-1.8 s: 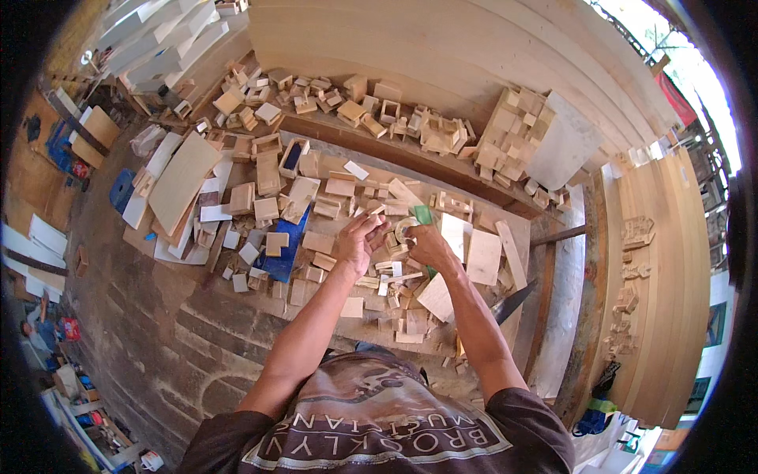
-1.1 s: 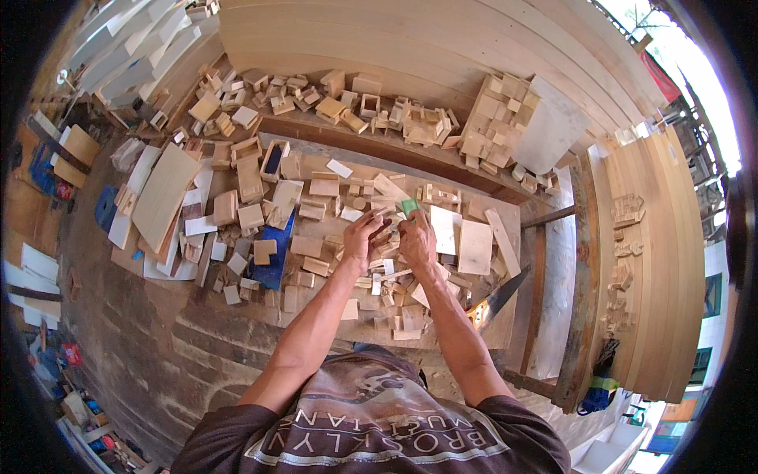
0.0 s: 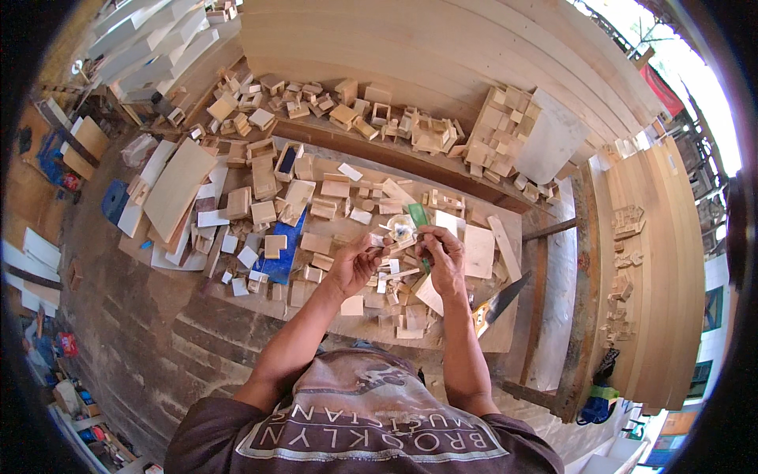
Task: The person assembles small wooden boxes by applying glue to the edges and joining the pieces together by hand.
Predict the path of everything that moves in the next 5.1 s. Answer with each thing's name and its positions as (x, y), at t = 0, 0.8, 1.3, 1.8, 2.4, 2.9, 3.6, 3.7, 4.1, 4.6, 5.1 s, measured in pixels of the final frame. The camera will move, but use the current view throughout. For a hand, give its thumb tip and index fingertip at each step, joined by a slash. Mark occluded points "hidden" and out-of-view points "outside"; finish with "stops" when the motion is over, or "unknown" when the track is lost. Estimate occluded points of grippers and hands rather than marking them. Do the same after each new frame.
small wooden box assembly: (378, 241) (367, 255) (356, 251) (344, 250) (339, 251) (332, 253) (332, 252) (332, 253) (337, 255) (315, 260) (255, 295)
thin glue applicator stick: (404, 245) (384, 242) (373, 238) (370, 237) (366, 244) (358, 251) (359, 245) (359, 247) (353, 258) (414, 236) (411, 221)
left hand: (365, 236)/(377, 235) (348, 250)/(369, 248) (338, 248)/(359, 248) (332, 249)/(348, 235) (324, 256)/(342, 239) (320, 259)/(333, 240) (319, 260)/(333, 239) (321, 260)/(334, 239) (324, 261)/(336, 240) (305, 267)/(315, 248) (257, 303)/(256, 289)
right hand: (428, 235)/(421, 230) (404, 246)/(400, 239) (393, 249)/(388, 241) (388, 254)/(386, 244) (379, 262)/(379, 254) (376, 262)/(369, 261) (377, 263)/(375, 258) (373, 264)/(371, 259) (367, 272)/(363, 268) (423, 242)/(423, 240) (415, 226)/(416, 222)

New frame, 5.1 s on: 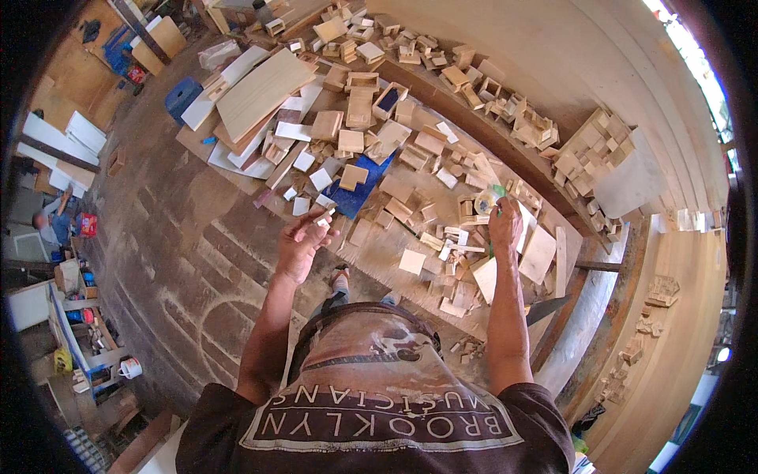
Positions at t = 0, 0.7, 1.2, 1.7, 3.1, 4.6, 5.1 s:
small wooden box assembly: (323, 219) (344, 225) (362, 231) (379, 248) (367, 289) (385, 275) (368, 262)
small flat wooden panel: (360, 232) (360, 232) (360, 232) (360, 232) (360, 232) (368, 234) (349, 246)
left hand: (324, 228)/(326, 213) (346, 234)/(345, 217) (361, 247)/(362, 223) (368, 261)/(377, 242) (359, 295)/(365, 283) (365, 238)/(359, 233) (353, 246)/(352, 240)
right hand: (497, 208)/(499, 204) (498, 211)/(497, 206) (396, 273)/(398, 267) (375, 262)/(383, 256) (369, 299)/(384, 278) (389, 282)/(402, 278) (374, 257)/(384, 255)

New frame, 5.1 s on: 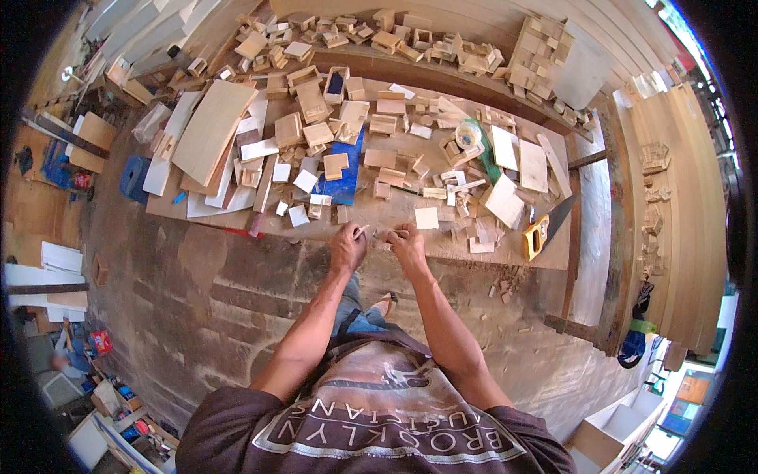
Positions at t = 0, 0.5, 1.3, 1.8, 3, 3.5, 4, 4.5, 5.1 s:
small wooden box assembly: (383, 241) (381, 239) (384, 233) (381, 227) stops
small flat wooden panel: (360, 231) (357, 229) (354, 221) (349, 218) (354, 220) (361, 222) (365, 220) stops
left hand: (362, 232)/(358, 227) (362, 234)/(360, 222) (355, 228)/(357, 215) (353, 223)/(352, 211) (356, 228)/(356, 213) (361, 232)/(366, 213) stops
right hand: (387, 232)/(394, 227) (386, 228)/(391, 226) (387, 229)/(393, 227) (384, 223)/(388, 220) (383, 234)/(385, 222) (385, 234)/(384, 223) (384, 234)/(381, 222) (385, 235)/(382, 219) (385, 235)/(384, 215)

